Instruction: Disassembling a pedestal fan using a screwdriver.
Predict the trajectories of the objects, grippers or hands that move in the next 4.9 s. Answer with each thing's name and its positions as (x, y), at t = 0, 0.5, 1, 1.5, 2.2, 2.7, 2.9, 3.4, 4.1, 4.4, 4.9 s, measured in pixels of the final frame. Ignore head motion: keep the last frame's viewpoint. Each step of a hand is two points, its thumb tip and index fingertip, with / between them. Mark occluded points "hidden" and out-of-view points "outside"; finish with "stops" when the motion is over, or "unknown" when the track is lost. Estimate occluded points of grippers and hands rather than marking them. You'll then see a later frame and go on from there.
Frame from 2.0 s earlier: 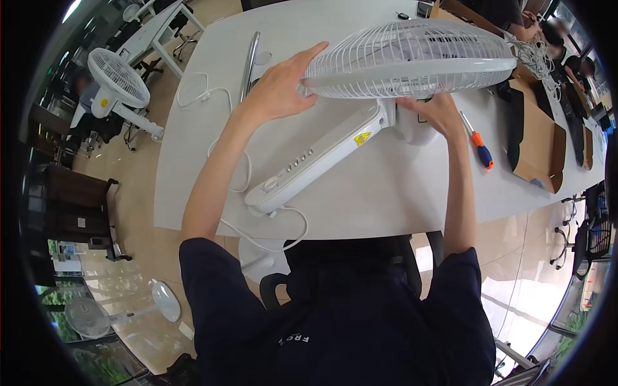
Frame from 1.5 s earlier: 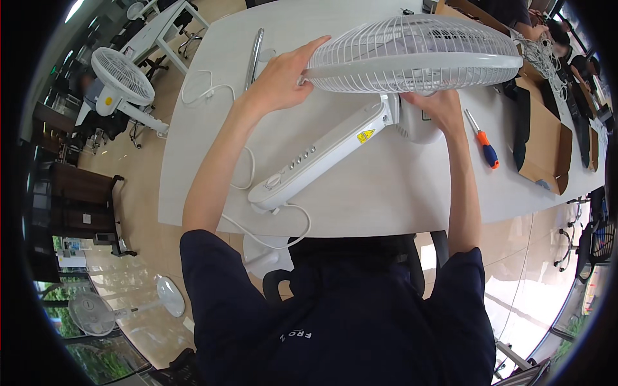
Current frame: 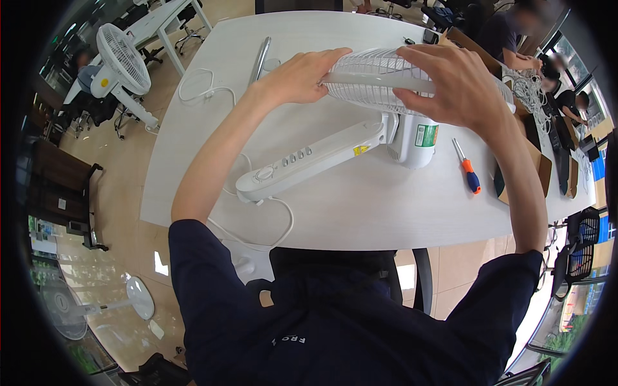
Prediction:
white front fan grille: (396, 64) (458, 76) (453, 74) (422, 68) (428, 71) (424, 70) (427, 70) (432, 71) (437, 67) (442, 66) (453, 57)
left hand: (322, 86)/(348, 51) (319, 91)/(343, 55) (322, 88)/(346, 57) (334, 132)/(323, 103) (336, 101)/(337, 91) (336, 95)/(336, 97) stops
right hand: (403, 86)/(409, 56) (363, 94)/(374, 66) (363, 82)/(376, 66) (337, 91)/(332, 77) (336, 89)/(336, 83) (334, 92)/(335, 82) (334, 90)/(337, 75) (336, 77)/(341, 63) (341, 90)/(350, 74) (332, 86)/(342, 70) (359, 76)/(352, 55)

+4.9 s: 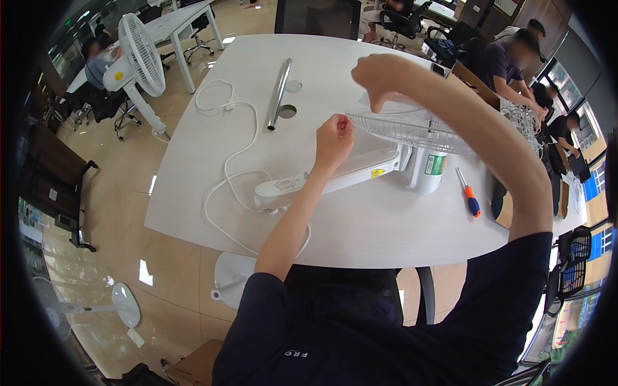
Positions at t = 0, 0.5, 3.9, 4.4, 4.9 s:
white fan body with rear grille: (388, 159) (388, 158) hidden (414, 191) (419, 190)
white front fan grille: (464, 95) (457, 95) (368, 84) stops
right hand: (378, 107)/(372, 86) (387, 93)/(386, 85) (446, 101)/(441, 107) (445, 149)/(453, 148) (447, 149)/(455, 149)

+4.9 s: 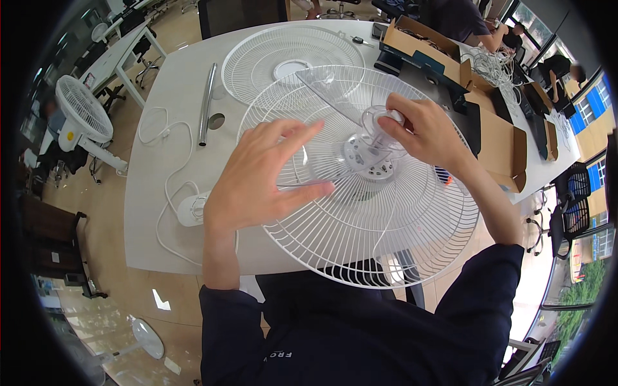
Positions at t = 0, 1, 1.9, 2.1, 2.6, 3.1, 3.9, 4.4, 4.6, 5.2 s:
left hand: (322, 191)/(318, 143) (329, 201)/(330, 156) (336, 202)/(332, 157) (335, 207)/(333, 161) (333, 208)/(331, 161) (333, 210)/(329, 168) (325, 211)/(327, 167) (333, 209)/(327, 168) (329, 210)/(324, 169) (321, 212)/(327, 167)
right hand: (383, 121)/(395, 118) (383, 121)/(391, 116) (379, 114)/(405, 116) (388, 129)/(395, 123) (388, 125)/(409, 120) (393, 132)/(404, 122) (393, 129)/(398, 115) (388, 130)/(393, 120) (386, 125)/(395, 111) (384, 133)/(398, 122)

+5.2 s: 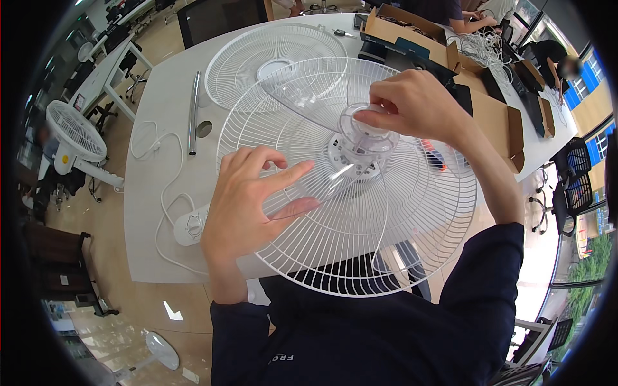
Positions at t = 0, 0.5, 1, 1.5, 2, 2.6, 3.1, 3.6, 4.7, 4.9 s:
white fan body with rear grille: (346, 179) (346, 179) (346, 179) (346, 179) (346, 179) (346, 179) (346, 179) (351, 179) (354, 191) (354, 185)
clear plastic fan blade: (364, 132) (362, 135) (369, 134) (362, 134) (365, 130) (364, 129) (356, 138) (373, 133) (376, 135) (396, 103)
white blade cap: (372, 118) (371, 122) (377, 120) (372, 121) (389, 104) hidden hidden hidden hidden hidden
left hand: (309, 213)/(309, 167) (315, 216)/(307, 171) (319, 212)/(311, 169) (310, 213)/(309, 170) (309, 210)/(308, 166) (301, 200)/(303, 163) (302, 205)/(311, 162) (312, 217)/(300, 163) (375, 173)/(348, 101) (392, 146)/(359, 68)
right hand: (367, 126)/(382, 112) (365, 122)/(383, 106) (380, 137)/(374, 116) (366, 127)/(374, 108) (377, 111)/(383, 101) (425, 99)/(429, 98) (463, 111)/(451, 105) (464, 189)/(455, 150) (460, 195)/(454, 151) (459, 195)/(453, 151)

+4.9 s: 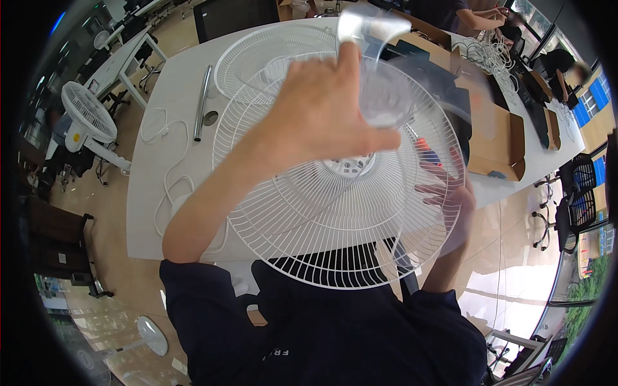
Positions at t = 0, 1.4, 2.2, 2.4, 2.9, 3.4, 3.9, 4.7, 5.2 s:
white fan body with rear grille: (340, 174) (331, 162) (339, 181) (340, 182) (339, 185) (338, 187) (340, 182) stops
clear plastic fan blade: (380, 95) (282, 69) stops
white plastic grille lock nut: hidden (359, 177) (369, 168) (368, 171) (371, 176) (369, 175) (374, 168) (375, 173) (374, 167)
left hand: (376, 136)/(348, 62) (262, 56)/(253, 49) (223, 178)/(257, 144) (219, 188)/(253, 154) (241, 193)/(272, 161) (244, 193)/(276, 161) (232, 214)/(266, 178) (229, 183)/(262, 151) (221, 172)/(254, 142)
right hand: (452, 194)/(448, 152) (453, 211)/(456, 168) (369, 184)/(368, 150) (370, 186)/(366, 151) (366, 191)/(374, 158) (358, 190)/(374, 162) (354, 177)/(376, 156) (355, 183)/(380, 161) (359, 176)/(371, 154)

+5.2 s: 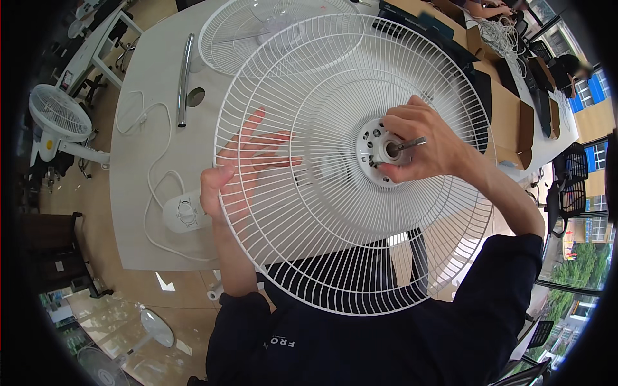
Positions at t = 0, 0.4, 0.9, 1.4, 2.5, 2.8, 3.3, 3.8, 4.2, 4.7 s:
white fan body with rear grille: (355, 164) (362, 160) (357, 157) (362, 155) (366, 153) (365, 154) (367, 154) (363, 154) (368, 150) (370, 143)
white plastic grille lock nut: (391, 150) (391, 145) (367, 146) (362, 141) (386, 142) (384, 142) (397, 136) (395, 135) (398, 129) (394, 120)
left hand: (224, 172)/(259, 124) (220, 162)/(260, 113) (218, 161)/(253, 115) (221, 164)/(253, 117) (243, 147)/(270, 110) (241, 149)/(270, 109) (252, 142)/(274, 106) (250, 141)/(276, 104) (254, 136)/(280, 102) (256, 124)/(282, 94)
right hand: (386, 168)/(398, 141) (389, 166)/(394, 134) (361, 167)/(401, 161) (369, 160)/(389, 140) (399, 166)/(381, 132) (382, 163)/(401, 131) (391, 159)/(395, 124) (391, 160)/(404, 128) (385, 152)/(409, 139) (384, 145)/(402, 122)

